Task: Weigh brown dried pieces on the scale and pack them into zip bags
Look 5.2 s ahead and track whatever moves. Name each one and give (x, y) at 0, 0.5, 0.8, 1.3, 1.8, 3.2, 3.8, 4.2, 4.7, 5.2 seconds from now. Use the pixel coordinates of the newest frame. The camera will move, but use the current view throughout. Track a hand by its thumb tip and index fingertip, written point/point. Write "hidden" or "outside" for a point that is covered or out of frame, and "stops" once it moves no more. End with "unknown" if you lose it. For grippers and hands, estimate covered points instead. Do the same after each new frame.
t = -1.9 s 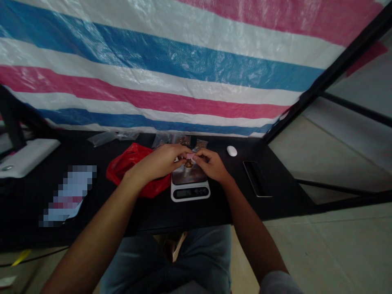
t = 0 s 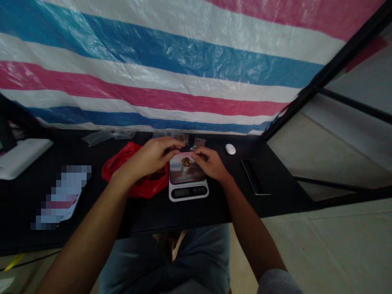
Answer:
small clear plastic scoop: (186, 164) (185, 164) (185, 164) (186, 164) (185, 164) (186, 164) (185, 164) (184, 164) (183, 163) (179, 158)
clear zip bag: (173, 134) (169, 135) (174, 135) (165, 126) (155, 162) (166, 162) (170, 165) (171, 164) (171, 164) (167, 162)
left hand: (179, 150)/(184, 147) (163, 135)/(162, 128) (170, 141)/(178, 131) (156, 125)/(165, 115) (150, 171)/(165, 148) (170, 169)/(175, 154) (177, 174)/(179, 149) (179, 173)/(180, 149) (180, 173)/(181, 149) (180, 169)/(178, 144)
right hand: (191, 155)/(192, 159) (194, 152)/(195, 157) (195, 152)/(195, 157) (195, 152)/(195, 157) (195, 153)/(195, 158) (187, 171)/(186, 160) (186, 170)/(184, 160) (186, 169)/(180, 160) (182, 168)/(180, 160) (182, 162)/(183, 148)

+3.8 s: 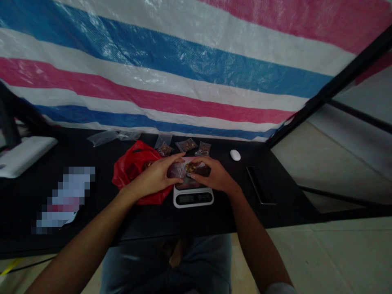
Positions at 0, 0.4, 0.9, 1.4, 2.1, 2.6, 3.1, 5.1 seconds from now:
clear zip bag: (177, 170) (179, 169) (179, 169) (176, 168) (180, 150) (185, 143) (189, 144) (183, 144)
left hand: (182, 179)/(186, 153) (186, 178)/(187, 153) (187, 178)/(188, 154) (188, 175)/(186, 149) (186, 146)/(187, 134) (183, 144)/(187, 132) (191, 150)/(194, 138) (152, 168)/(162, 173)
right hand: (192, 175)/(190, 165) (192, 175)/(187, 165) (189, 174)/(187, 165) (190, 167)/(191, 154) (193, 171)/(191, 158) (195, 166)/(193, 155) (195, 165)/(193, 156) (196, 162)/(194, 158)

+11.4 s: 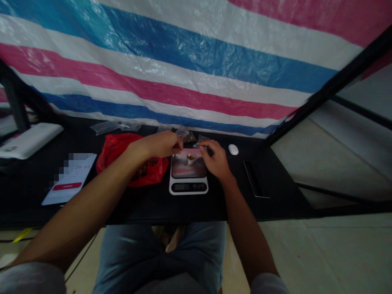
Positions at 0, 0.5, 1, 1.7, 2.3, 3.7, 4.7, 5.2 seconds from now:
left hand: (179, 152)/(182, 154) (182, 162)/(184, 165) (184, 165)/(187, 167) (171, 146)/(178, 142) (129, 136)/(133, 139) unknown

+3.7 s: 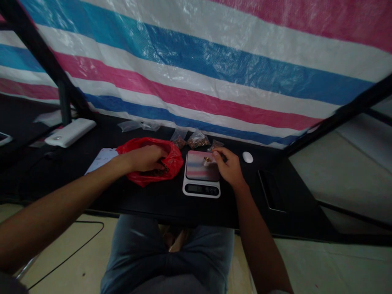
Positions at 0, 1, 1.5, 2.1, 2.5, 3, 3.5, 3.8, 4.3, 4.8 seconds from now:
right hand: (214, 152)/(210, 152) (215, 152)/(211, 152) (216, 152)/(212, 151) (217, 152)/(212, 153) (217, 153)/(212, 152) (218, 152)/(213, 151) (218, 152)/(213, 151) (217, 151)/(213, 151) (216, 156)/(213, 160) (218, 152)/(214, 157)

